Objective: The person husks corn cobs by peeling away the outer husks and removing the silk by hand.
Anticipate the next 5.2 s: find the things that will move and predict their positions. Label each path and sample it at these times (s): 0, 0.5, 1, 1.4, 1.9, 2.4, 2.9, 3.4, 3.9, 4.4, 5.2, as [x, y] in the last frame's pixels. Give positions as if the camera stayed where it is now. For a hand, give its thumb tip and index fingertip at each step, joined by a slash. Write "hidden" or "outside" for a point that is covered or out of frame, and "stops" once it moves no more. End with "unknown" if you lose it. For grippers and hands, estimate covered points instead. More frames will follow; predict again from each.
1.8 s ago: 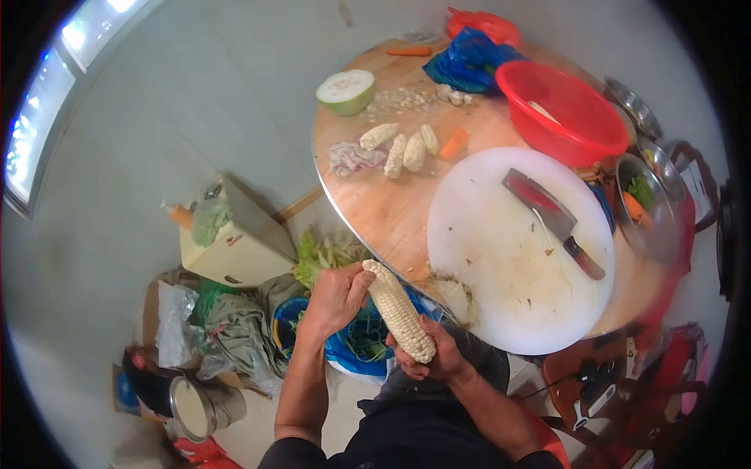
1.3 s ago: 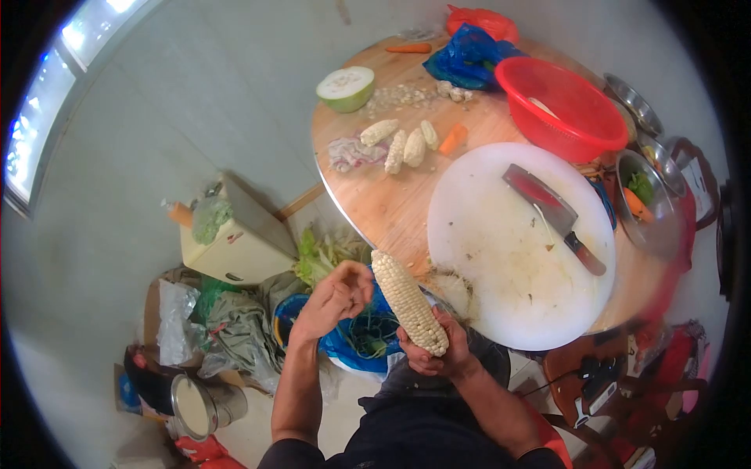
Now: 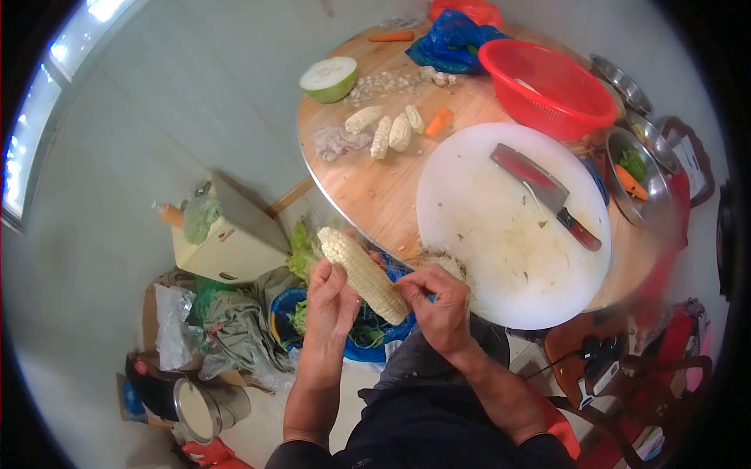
husked white corn cob: [363, 276] [368, 278] [370, 279] [367, 282] [360, 283] [361, 288] [370, 292] [371, 291] [361, 293] [367, 292] [387, 290]
left hand: [331, 263]/[351, 235] [351, 268]/[362, 240] [360, 269]/[361, 239] [339, 256]/[362, 238] [342, 257]/[361, 239] [336, 255]/[362, 240] [361, 265]/[374, 245] [347, 257]/[370, 244] [336, 250]/[370, 242] [349, 256]/[369, 242] [358, 244]/[393, 236]
right hand: [403, 283]/[406, 278] [373, 307]/[392, 273] [423, 262]/[414, 284] [413, 266]/[410, 266] [374, 316]/[386, 313] [376, 295]/[386, 291] [382, 265]/[395, 264] [383, 278]/[397, 279] [391, 271]/[397, 279] [394, 283]/[404, 289] [403, 275]/[413, 280]

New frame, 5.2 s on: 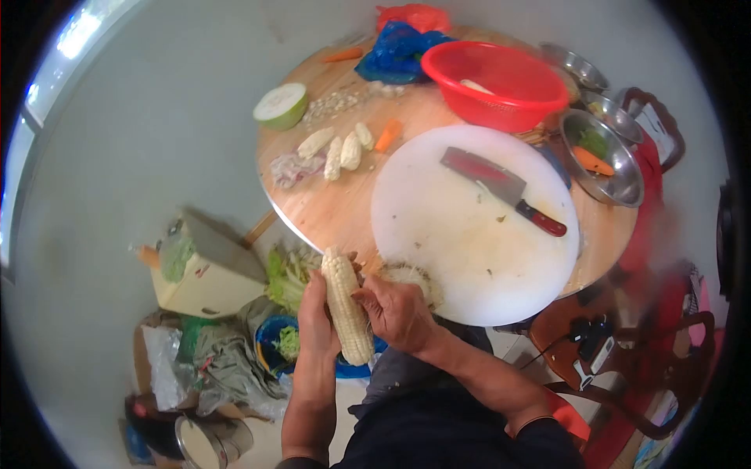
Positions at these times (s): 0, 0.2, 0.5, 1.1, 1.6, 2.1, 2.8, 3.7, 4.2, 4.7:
husked white corn cob: [347, 306] [379, 300] [435, 284] [482, 293] [471, 278] [471, 271] [443, 252] [452, 235] [482, 249] [502, 258]
left hand: [313, 266]/[347, 254] [358, 262]/[388, 249] [416, 230]/[447, 226] [472, 232]/[498, 238] [453, 219]/[486, 223] [455, 209]/[491, 214] [418, 187]/[451, 191] [427, 179]/[454, 183] [462, 194]/[486, 193] [505, 214]/[509, 207]
right hand: [358, 290]/[370, 293] [404, 271]/[404, 277] [459, 275]/[463, 283] [508, 277]/[506, 292] [486, 287]/[487, 290] [494, 260]/[491, 271] [496, 243]/[504, 227] [496, 227]/[501, 232] [506, 228]/[508, 236] [520, 238]/[518, 251]

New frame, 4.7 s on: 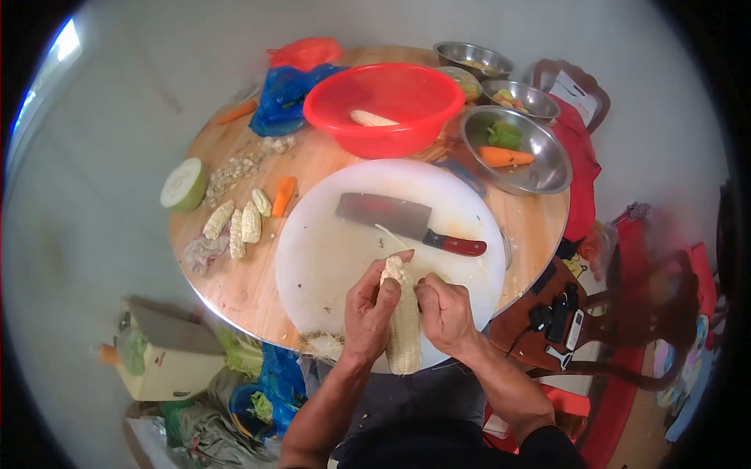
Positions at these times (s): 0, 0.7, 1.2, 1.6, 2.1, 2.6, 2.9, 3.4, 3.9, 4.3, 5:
husked white corn cob: [401, 317] [386, 318] [384, 298] [425, 276] [435, 278] [424, 274] [422, 282] [415, 294] [415, 287] [436, 283] [436, 117]
left hand: [387, 276]/[402, 256] [346, 255]/[385, 249] [340, 250]/[369, 236] [384, 277]/[395, 292] [408, 317]/[399, 324] [437, 345]/[410, 314] [433, 364]/[431, 358] [376, 267]/[374, 286] [422, 327]/[421, 313] [436, 340]/[420, 333] [424, 350]/[427, 321]
right hand: [420, 287]/[423, 298] [431, 270]/[426, 286] [415, 310]/[406, 296] [451, 283]/[421, 279] [484, 262]/[424, 274] [470, 270]/[418, 277] [455, 275]/[411, 273] [442, 298]/[410, 299] [447, 295]/[415, 299] [466, 298]/[423, 268] [457, 109]/[439, 123]

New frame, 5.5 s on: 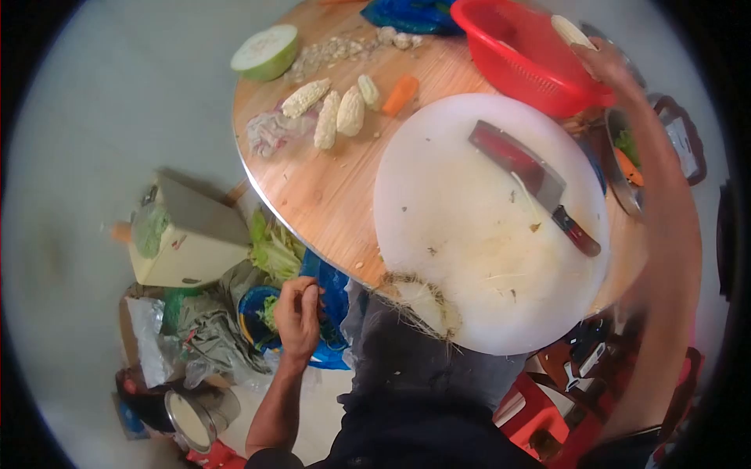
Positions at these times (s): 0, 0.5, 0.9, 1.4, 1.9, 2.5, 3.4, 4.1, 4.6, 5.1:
corn cob in green husk: hidden hidden hidden hidden hidden hidden hidden [340, 319] [384, 367] [500, 280]
left hand: [312, 288]/[317, 286] [351, 326]/[347, 318] [361, 334]/[357, 322] [354, 341]/[358, 335] [354, 342]/[361, 330] [332, 333]/[335, 314] [335, 327]/[322, 296] [316, 328]/[325, 313] [357, 355]/[354, 312] [519, 297]/[513, 254]
right hand: [572, 39]/[577, 48] [566, 61]/[569, 57] [599, 116]/[602, 95] [356, 335]/[349, 326] [371, 321]/[376, 317] [367, 323]/[368, 312] [334, 326]/[338, 315] [361, 332]/[353, 319] [409, 347]/[427, 344] [558, 232]/[549, 221]

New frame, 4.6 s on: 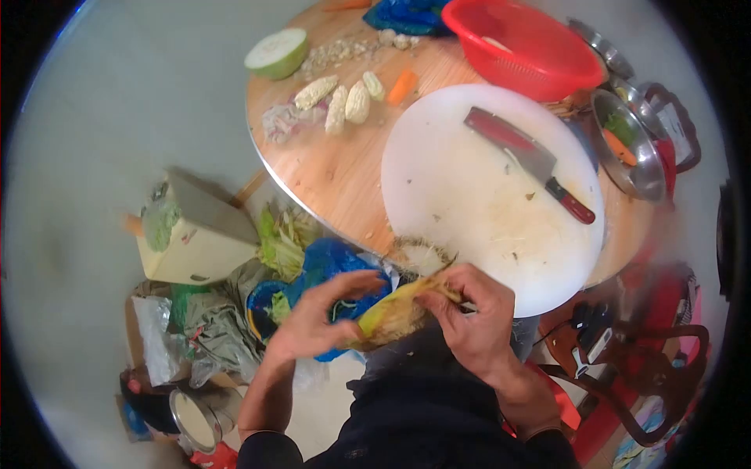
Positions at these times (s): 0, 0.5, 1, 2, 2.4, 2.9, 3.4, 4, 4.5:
corn cob in green husk: [397, 314] [499, 226] [511, 196] [475, 152] [466, 129] [516, 138] [486, 145] [506, 145] [534, 155]
bunch of corn husks: hidden hidden hidden [541, 259] [542, 276] [557, 191] [566, 212] [572, 199] [572, 206]
left hand: [369, 312]/[366, 272] [517, 235]/[509, 208] [522, 184]/[520, 177] [462, 97]/[481, 118] [432, 73]/[460, 87] [513, 99]/[521, 118] [467, 89]/[488, 108] [506, 109]/[509, 115] [538, 135]/[536, 127]
right hand: [419, 293]/[437, 290] [545, 180]/[537, 175] [536, 171]/[527, 159] [572, 259]/[545, 282] [589, 309]/[562, 324] [563, 130]/[552, 133] [594, 169]/[582, 183] [574, 134]/[564, 130] [583, 128]/[562, 132]

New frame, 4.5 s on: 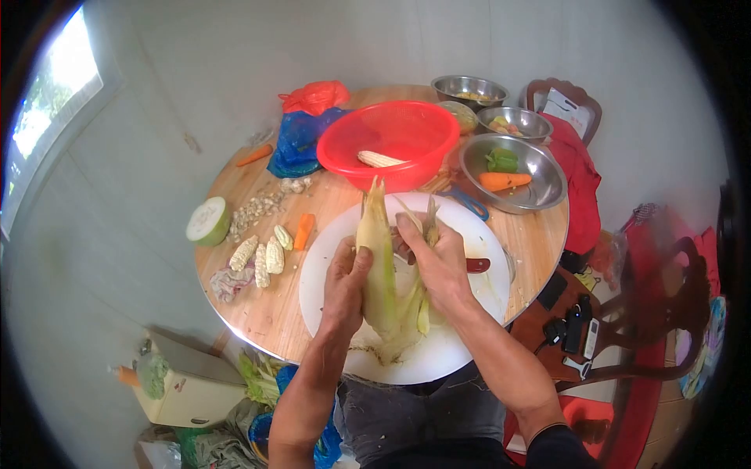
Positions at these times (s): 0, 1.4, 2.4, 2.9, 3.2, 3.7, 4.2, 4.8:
corn cob in green husk: [378, 260] [334, 241] [357, 250] [344, 261] [354, 251] [376, 254] [361, 258] [321, 245]
bunch of corn husks: [420, 281] [403, 341] [423, 296] [411, 355] [415, 327] [416, 316] [403, 338] [408, 323]
left hand: [369, 247]/[376, 237] [329, 209]/[336, 214] [344, 231]/[357, 227] [317, 220]/[328, 229] [329, 221]/[348, 220] [354, 222]/[367, 215] [344, 215]/[356, 225] [290, 205]/[309, 219]
right hand: [399, 223]/[395, 231] [430, 296]/[419, 313] [439, 241]/[427, 246] [448, 303]/[429, 331] [391, 271]/[398, 262] [420, 244]/[418, 234] [461, 273]/[442, 307] [397, 257]/[403, 248]

